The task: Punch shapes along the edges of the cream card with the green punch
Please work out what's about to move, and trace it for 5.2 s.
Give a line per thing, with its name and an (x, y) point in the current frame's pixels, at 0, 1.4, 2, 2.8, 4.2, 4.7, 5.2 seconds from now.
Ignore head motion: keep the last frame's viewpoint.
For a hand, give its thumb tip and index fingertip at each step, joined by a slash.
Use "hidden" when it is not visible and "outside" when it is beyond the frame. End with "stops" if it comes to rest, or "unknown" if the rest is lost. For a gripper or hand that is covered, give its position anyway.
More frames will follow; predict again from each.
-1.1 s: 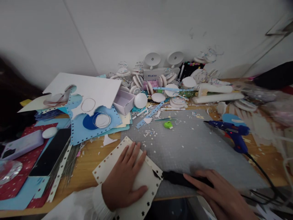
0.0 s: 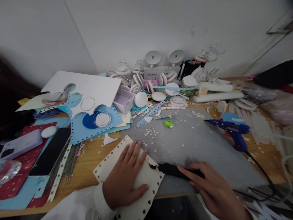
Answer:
cream card with star-punched edges: hidden (142, 193) (142, 192) (142, 188) (141, 190) (135, 187) (139, 189)
black craft knife: (179, 171) (182, 179) (177, 172) (167, 161) hidden hidden (171, 181)
long cream punched strip: hidden (152, 163) (152, 163) (152, 163) (153, 161) (139, 146) (131, 164)
right hand: (193, 182)/(180, 168) (198, 190)/(182, 175) (190, 182)/(175, 169) (176, 170)/(162, 158) unknown

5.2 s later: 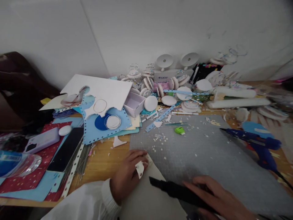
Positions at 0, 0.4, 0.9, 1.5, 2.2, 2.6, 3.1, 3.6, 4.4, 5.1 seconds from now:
black craft knife: (182, 193) (176, 179) (173, 171) (173, 177) (171, 174) (171, 174) (174, 173) (175, 172) (172, 167) (174, 171)
long cream punched strip: (140, 169) (137, 180) (151, 182) (161, 180) (159, 179) (162, 177) (165, 175) (167, 186) (161, 194) (169, 201)
left hand: (145, 163)/(150, 163) (144, 169)/(150, 158) (146, 171)/(153, 165) (146, 171)/(152, 161) (145, 171)/(151, 155) (145, 171)/(151, 156) (145, 172)/(152, 157) (150, 176)/(159, 168) (151, 181)/(159, 176) (156, 185)/(154, 185)
right hand: (199, 204)/(184, 181) (193, 192)/(179, 171) (185, 182)/(173, 166) (181, 187)/(170, 172) (179, 185)/(170, 170) (181, 184)/(170, 170) (182, 182)/(170, 167) (182, 182)/(170, 168) (180, 174)/(169, 161) (184, 180)/(173, 167)

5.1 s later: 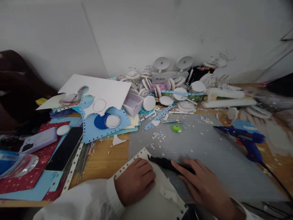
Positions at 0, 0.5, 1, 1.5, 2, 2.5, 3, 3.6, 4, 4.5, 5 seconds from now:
cream card with star-punched edges: (149, 192) (146, 192) (147, 185) (147, 182) (147, 181) (147, 181) (147, 180) (148, 181) (148, 182) (147, 188) (145, 187)
black craft knife: (172, 166) (171, 164) (173, 167) (170, 162) (173, 162) (169, 159) (168, 155) (163, 153) (163, 151) (206, 143) (212, 148)
long cream punched strip: (168, 193) (107, 146) (122, 141) (136, 135) (136, 135) (136, 135) (136, 135) (136, 135) (136, 135) (136, 135) (140, 132)
left hand: (155, 179)/(154, 180) (106, 151)/(111, 144) (139, 163)/(148, 149) (140, 164)/(150, 150) (140, 164)/(150, 150) (140, 163)/(150, 148) (139, 163)/(150, 149) (138, 162)/(145, 152) (139, 164)/(147, 153) (140, 159)/(146, 149) (141, 141)/(141, 144)
right hand: (181, 174)/(171, 162) (181, 175)/(171, 162) (184, 178)/(173, 164) (180, 168)/(169, 157) (181, 166)/(170, 157) (179, 164)/(168, 155) (175, 162)/(165, 152) (169, 158)/(159, 149) (168, 156)/(159, 147) (208, 152)/(207, 139) (174, 197)/(161, 181)

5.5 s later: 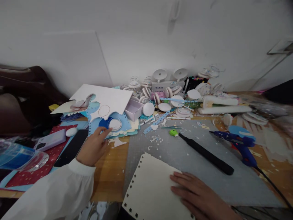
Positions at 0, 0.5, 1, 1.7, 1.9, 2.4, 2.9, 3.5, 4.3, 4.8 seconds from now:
cream card with star-punched edges: (155, 191) (159, 189) (159, 184) (156, 161) (157, 162) (158, 167) (156, 163) (155, 166) (156, 167) (156, 169)
green paper punch: (174, 133) (174, 133) (167, 129) (161, 134) (162, 137) (162, 137) (166, 139) (158, 145) (158, 140) (153, 147)
long cream punched strip: (105, 131) (113, 133) stops
left hand: (108, 138)/(113, 130) (148, 167)/(148, 152) (145, 155)/(146, 157) (151, 148)/(148, 148) (151, 145)/(148, 149) (151, 149)/(149, 150) (148, 143)/(147, 145) (151, 148)/(151, 149) (152, 151)/(152, 140) (153, 152)/(152, 141)
right hand: (185, 201)/(172, 189) (194, 163)/(186, 153) (170, 132)/(166, 130) (162, 135)/(160, 132) (162, 137)/(159, 134) (162, 137)/(160, 139) (164, 142)/(161, 137) (158, 145)/(154, 144) (160, 140)/(155, 133) (157, 149)/(151, 138)

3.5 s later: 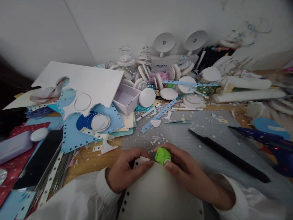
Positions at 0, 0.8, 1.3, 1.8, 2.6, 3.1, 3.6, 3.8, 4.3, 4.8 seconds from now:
cream card with star-punched edges: (160, 193) (161, 194) (161, 198) (161, 197) (157, 200) (156, 199) (155, 194) (155, 195) (156, 198) (154, 197)
green paper punch: (163, 156) (162, 147) (155, 158) (156, 159) (159, 163) (150, 151) (155, 150) (152, 151) stops
left hand: (152, 162)/(152, 161) (154, 165)/(152, 146) (155, 167)/(154, 147) (154, 170)/(151, 143) (151, 165)/(145, 152) (150, 162)/(144, 153) (149, 161)/(144, 153) (149, 160)/(145, 153) (152, 168)/(142, 158) (147, 157)/(145, 156)
right hand: (164, 162)/(156, 156) (167, 149)/(157, 137) (161, 162)/(152, 145) unknown

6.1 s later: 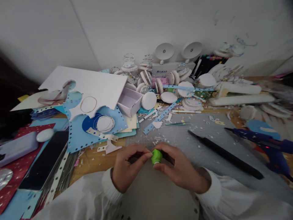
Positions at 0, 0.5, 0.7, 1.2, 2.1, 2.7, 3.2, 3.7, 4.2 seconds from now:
cream card with star-punched edges: (158, 194) (159, 200) (159, 200) (158, 193) (159, 187) (159, 188) (159, 190) stops
green paper punch: (157, 156) (155, 160) (154, 160) (155, 156) (162, 142) (158, 149) (161, 151) (159, 156) (158, 156)
left hand: (151, 154)/(151, 155) (162, 181)/(152, 162) (162, 174)/(152, 166) (156, 170)/(150, 161) (151, 158)/(144, 167) (151, 159)/(145, 167) (152, 161)/(148, 169) (152, 158)/(151, 165) (150, 158)/(152, 164)
right hand: (152, 164)/(153, 157) (152, 167)/(151, 160) (152, 166)/(152, 162) (151, 164)/(151, 156) (161, 148)/(156, 138) (159, 158)/(152, 142) (159, 161)/(152, 146) (157, 167)/(152, 153) (154, 167)/(153, 154)

